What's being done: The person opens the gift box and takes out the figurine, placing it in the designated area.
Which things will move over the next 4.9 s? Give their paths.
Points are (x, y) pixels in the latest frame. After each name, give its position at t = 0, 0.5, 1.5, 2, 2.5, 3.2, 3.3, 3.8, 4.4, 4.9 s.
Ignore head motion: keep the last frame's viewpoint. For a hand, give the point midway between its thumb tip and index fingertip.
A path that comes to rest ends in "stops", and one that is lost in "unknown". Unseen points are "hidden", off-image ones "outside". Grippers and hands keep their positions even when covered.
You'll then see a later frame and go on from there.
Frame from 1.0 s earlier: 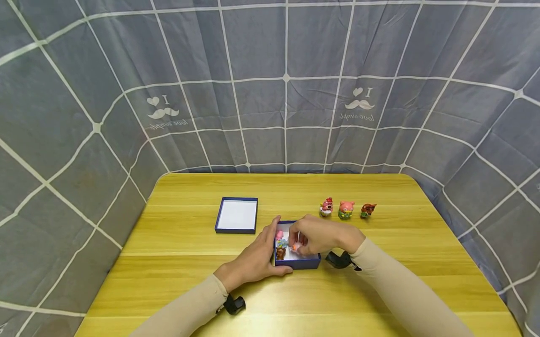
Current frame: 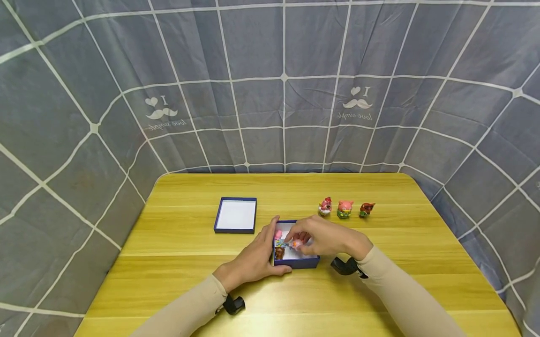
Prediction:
small pale pink figurine: (297, 244) (298, 242) (304, 239) (310, 235) (316, 232) (327, 230) (328, 230) (334, 229) (341, 230) (345, 231)
right hand: (290, 247) (291, 244) (298, 239) (304, 237) (311, 234) (321, 231) (322, 231) (327, 229) (336, 231) (339, 230)

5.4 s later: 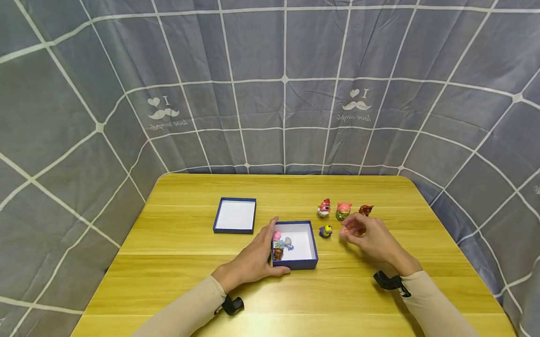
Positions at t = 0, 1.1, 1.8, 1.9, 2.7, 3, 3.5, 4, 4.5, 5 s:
right hand: (340, 232) (341, 232) (340, 231) (340, 231) (342, 229) (345, 227) (342, 222) (321, 227) (301, 233) (284, 243)

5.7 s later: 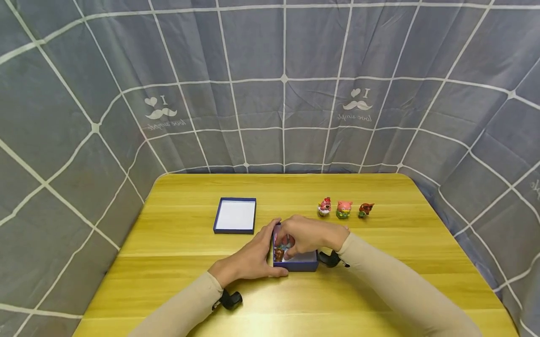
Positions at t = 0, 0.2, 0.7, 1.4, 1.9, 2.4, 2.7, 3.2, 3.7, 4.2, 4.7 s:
brown animal figurine: (279, 255) (279, 255) (279, 254) (281, 252) (283, 247) (286, 241) (289, 239) (295, 240) (303, 239) (316, 235) (336, 227)
right hand: (278, 256) (278, 258) (277, 257) (279, 252) (282, 247) (282, 244) (284, 243) (289, 244) (300, 242) (305, 235) (323, 228)

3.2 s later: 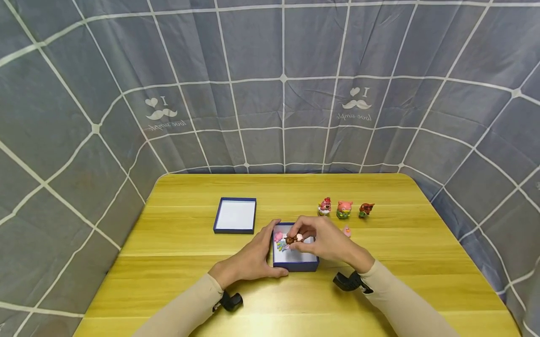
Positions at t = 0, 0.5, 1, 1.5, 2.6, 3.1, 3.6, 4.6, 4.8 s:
brown animal figurine: (294, 240) (302, 239) (315, 234) (335, 227) (363, 224) (366, 227) (367, 228) stops
right hand: (288, 244) (299, 242) (304, 235) (322, 228) (353, 217) (360, 219) (364, 221) (366, 225) (367, 225)

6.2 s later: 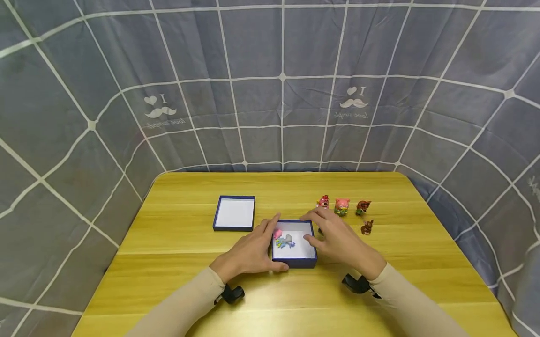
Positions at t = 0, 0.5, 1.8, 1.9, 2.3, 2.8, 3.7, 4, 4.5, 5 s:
right hand: (301, 229) (282, 234) (279, 247) (279, 247) (281, 247) (281, 248) (282, 245) (283, 243) (286, 241) (288, 241)

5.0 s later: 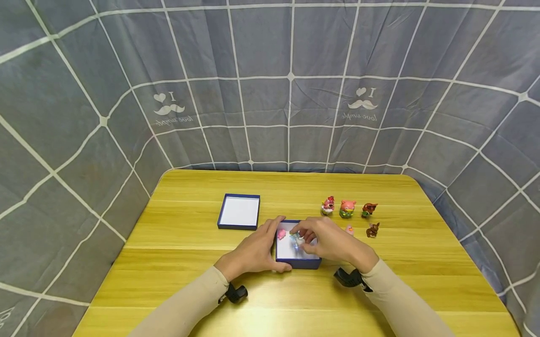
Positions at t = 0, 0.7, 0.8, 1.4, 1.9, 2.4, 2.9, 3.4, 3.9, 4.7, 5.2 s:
blue-gray figurine: (297, 241) (302, 239) (304, 240) (312, 241) (319, 243) (324, 245) (327, 247) (330, 249) (332, 253) stops
right hand: (293, 241) (298, 240) (300, 240) (310, 243) (317, 245) (323, 247) (325, 248) (328, 250) (328, 253) stops

